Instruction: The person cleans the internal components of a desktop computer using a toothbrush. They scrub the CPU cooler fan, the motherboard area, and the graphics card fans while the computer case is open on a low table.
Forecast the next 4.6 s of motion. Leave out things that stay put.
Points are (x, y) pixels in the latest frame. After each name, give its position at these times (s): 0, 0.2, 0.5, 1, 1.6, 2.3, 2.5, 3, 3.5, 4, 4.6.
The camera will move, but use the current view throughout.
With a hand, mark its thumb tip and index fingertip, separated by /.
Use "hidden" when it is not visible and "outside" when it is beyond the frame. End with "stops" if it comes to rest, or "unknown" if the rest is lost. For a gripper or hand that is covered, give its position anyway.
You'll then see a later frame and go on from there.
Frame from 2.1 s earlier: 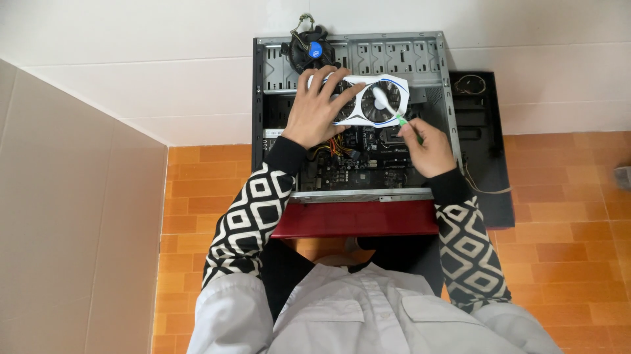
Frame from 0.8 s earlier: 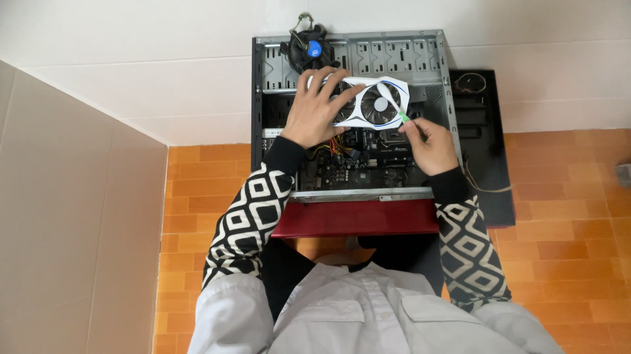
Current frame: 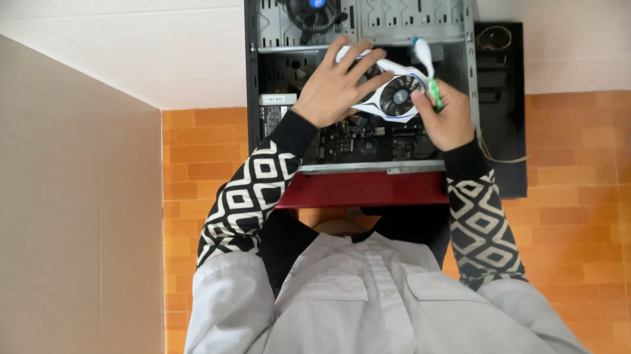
white dual-fan graphics card: (381, 85) (384, 91) (385, 94) (394, 99) (409, 72) (380, 89) (376, 94) (375, 93) (391, 65) (381, 64) (372, 56)
green and white toothbrush: (432, 81) (431, 78) (423, 71) (442, 67) (491, 50) (474, 54) (467, 54) (465, 57) (493, 51) (455, 55) (420, 74)
left hand: (357, 98)/(391, 69) (380, 79)/(401, 77) (381, 83)/(404, 81) (379, 79)/(420, 91) (370, 67)/(378, 40) (373, 72)/(389, 64) (368, 75)/(381, 71) (368, 74)/(373, 69) (384, 120)/(382, 35) (365, 100)/(372, 36) (354, 90)/(367, 26)
right hand: (415, 92)/(434, 110) (412, 87)/(434, 103) (406, 89)/(410, 76) (413, 91)/(435, 94) (432, 79)/(458, 79) (423, 86)/(446, 83) (424, 85)/(443, 84) (424, 85)/(442, 82) (444, 72)/(463, 72) (423, 79)/(441, 83) (425, 79)/(421, 106)

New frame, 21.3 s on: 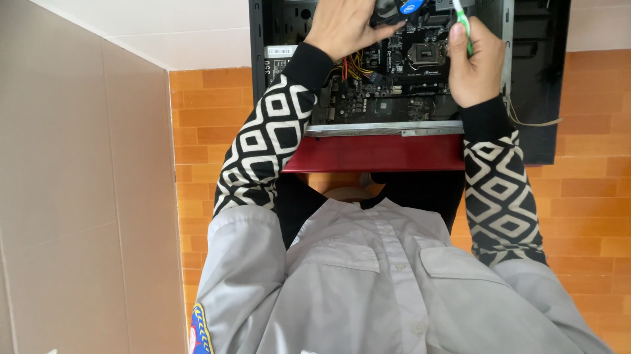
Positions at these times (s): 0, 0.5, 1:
green and white toothbrush: (460, 16) (445, 21) (450, 13)
right hand: (454, 29)/(455, 54) (447, 29)/(444, 54) (451, 24)/(442, 52)

